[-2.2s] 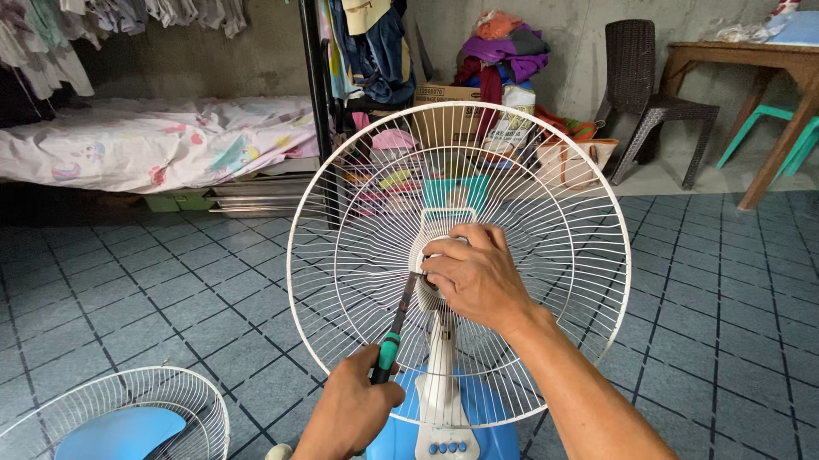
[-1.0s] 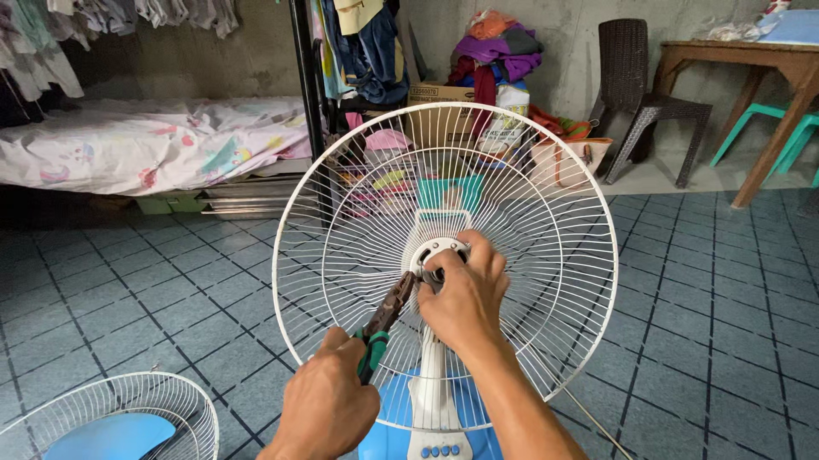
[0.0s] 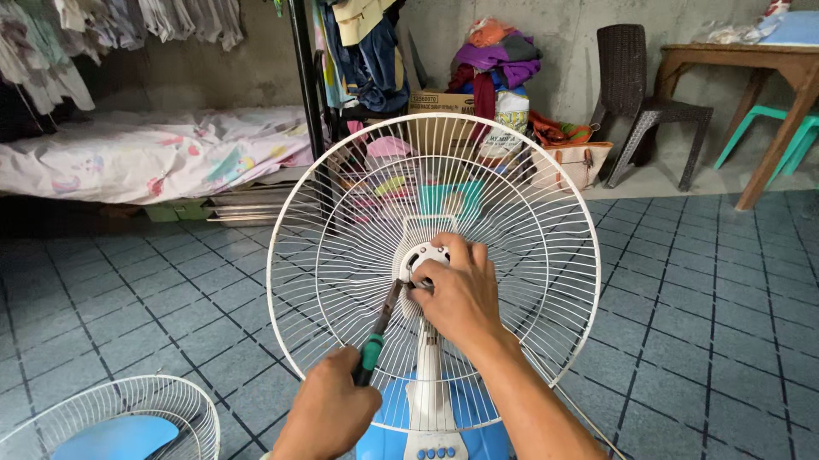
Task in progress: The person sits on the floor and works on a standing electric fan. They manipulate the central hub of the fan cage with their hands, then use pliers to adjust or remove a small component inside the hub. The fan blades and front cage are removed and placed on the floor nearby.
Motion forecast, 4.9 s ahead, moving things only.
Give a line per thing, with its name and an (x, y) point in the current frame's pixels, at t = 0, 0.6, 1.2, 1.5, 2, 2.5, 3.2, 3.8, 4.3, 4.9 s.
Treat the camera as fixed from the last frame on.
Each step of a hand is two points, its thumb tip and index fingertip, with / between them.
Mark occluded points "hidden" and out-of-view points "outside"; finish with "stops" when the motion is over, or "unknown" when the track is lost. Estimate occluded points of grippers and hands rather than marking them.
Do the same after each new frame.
green-handled pliers: (375, 339) (397, 384) (409, 356) (416, 345) (406, 341) (398, 337) (400, 339) (378, 298) (351, 377) (420, 358)
left hand: (362, 391)/(355, 385) (399, 439)/(418, 410) (401, 397)/(424, 375) (408, 379)/(432, 363) (410, 375)/(425, 367) (396, 376)/(417, 360) (404, 385)/(415, 371) (339, 333)/(331, 332) (358, 414)/(353, 428) (408, 393)/(462, 386)
right hand: (412, 296)/(416, 282) (403, 293)/(402, 288) (419, 269)/(415, 270) (416, 267)/(415, 269) (414, 268)/(415, 270) (438, 301)/(431, 270) (424, 284)/(433, 271) (437, 289)/(429, 278) (423, 285)/(430, 272) (432, 284)/(430, 274)

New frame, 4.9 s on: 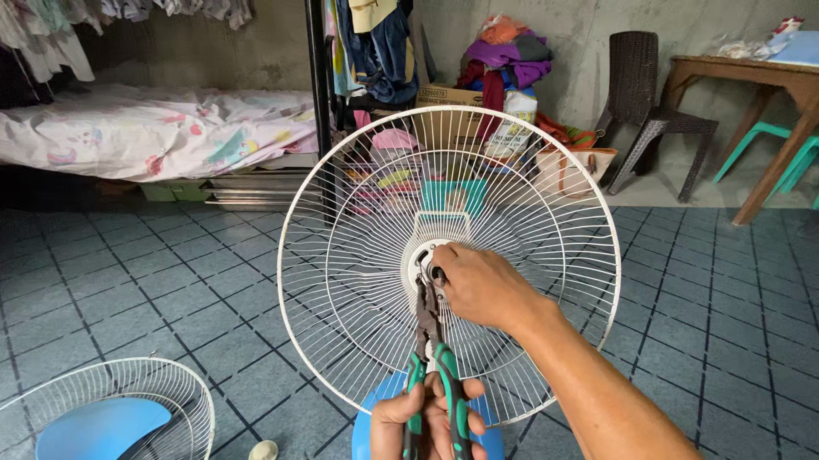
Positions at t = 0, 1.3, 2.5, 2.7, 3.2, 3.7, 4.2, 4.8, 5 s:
green-handled pliers: (430, 353) (417, 334) (409, 366) (414, 363) (425, 350) (426, 339) (419, 334) (427, 338) (424, 342)
left hand: (416, 387)/(471, 384) (419, 358)/(425, 362) (407, 393)/(429, 387) (406, 383)/(444, 386) (413, 374)/(464, 376) (401, 368)/(430, 370) (419, 345)/(429, 352) (429, 353)/(442, 347) (423, 349)/(441, 349)
right hand: (446, 278)/(444, 268) (447, 279)/(444, 265) (437, 286)/(443, 265) (438, 286)/(445, 265) (438, 285)/(443, 263) (440, 283)/(445, 270) (444, 280)/(440, 266) (454, 268)/(469, 270) (449, 295)/(440, 259)

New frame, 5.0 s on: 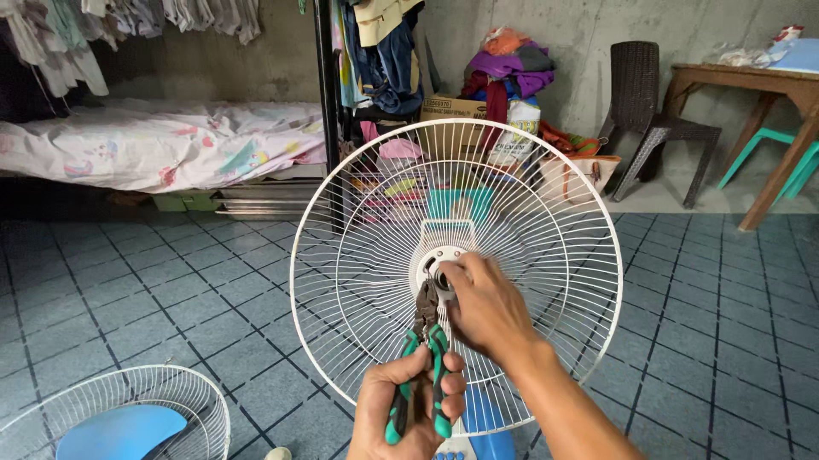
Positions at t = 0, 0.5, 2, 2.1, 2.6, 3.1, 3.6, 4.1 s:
green-handled pliers: (425, 340) (394, 314) (430, 349) (428, 349) (398, 296) (381, 369) (426, 358) (428, 346)
left hand: (424, 347)/(441, 347) (384, 358)/(370, 363) (441, 370)/(445, 376) (443, 368)/(442, 376) (374, 352)/(357, 343) (382, 400)/(392, 405) (406, 376)/(433, 388) (415, 361)/(443, 357)

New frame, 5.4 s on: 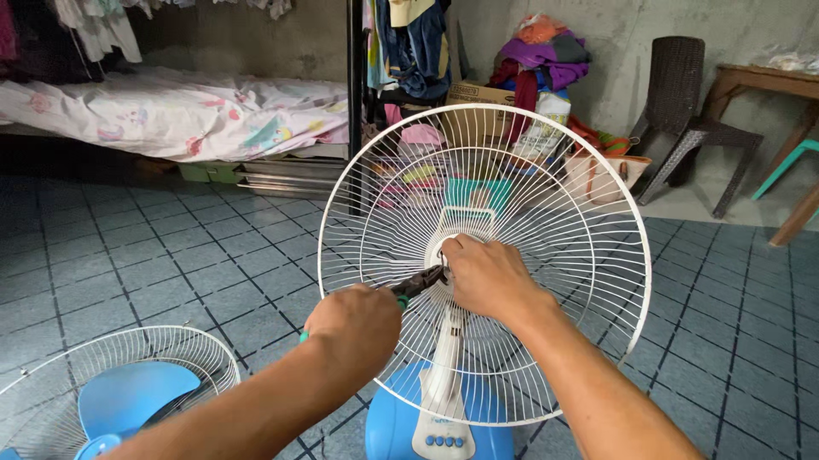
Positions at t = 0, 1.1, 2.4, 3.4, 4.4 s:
green-handled pliers: (398, 293) (431, 330) (393, 354) (429, 333) (433, 333)
left hand: (373, 338)/(366, 313) (427, 348)/(448, 346) (381, 395)/(374, 392) (441, 358)/(440, 364) (448, 354)/(446, 358)

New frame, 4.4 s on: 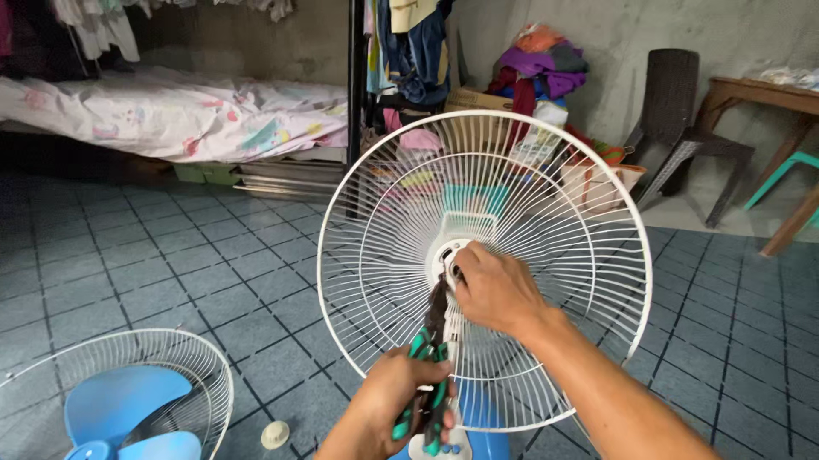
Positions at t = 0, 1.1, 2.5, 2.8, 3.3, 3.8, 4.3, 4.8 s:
green-handled pliers: (430, 342) (413, 369) (425, 371) (410, 366) (308, 424) (268, 439) (286, 403) (384, 414)
thin metal wire: hidden (456, 272) (457, 275) (412, 324) (338, 405) (326, 451) (379, 424) (451, 388)
left hand: (445, 365)/(443, 368) (426, 403)/(422, 407) (436, 412)/(435, 406) (429, 398)/(420, 396) outside (293, 458)/outside (310, 430)/(306, 427) (398, 441)/(388, 427)
right hand: (459, 278)/(465, 269) (452, 280)/(476, 265) (456, 284)/(475, 253) (448, 305)/(482, 267) (332, 417)/(337, 403) outside/(337, 459) (344, 459)/(351, 455) (452, 370)/(448, 349)

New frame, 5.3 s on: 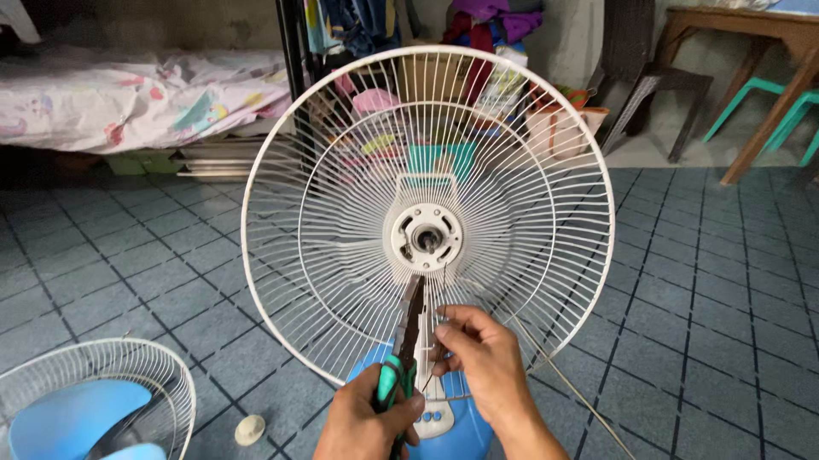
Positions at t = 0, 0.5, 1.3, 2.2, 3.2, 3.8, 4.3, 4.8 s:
green-handled pliers: (401, 367) (393, 449) outside hidden hidden hidden hidden hidden
thin metal wire: (433, 368) (446, 414) (442, 436) (453, 309) (455, 308) (453, 313) (461, 328) (451, 313)
left hand: (420, 400)/(407, 402) outside outside (448, 335)/(456, 339) (454, 324)/(465, 335) (457, 338)/(462, 350) (461, 354)/(472, 361) (453, 327)/(459, 334)
right hand: (441, 330)/(435, 316) (448, 411)/(451, 412) (444, 428)/(445, 429) (453, 286)/(444, 278) (451, 279)/(444, 282) (454, 282)/(447, 287) (455, 297)/(455, 292) (448, 298)/(447, 293)

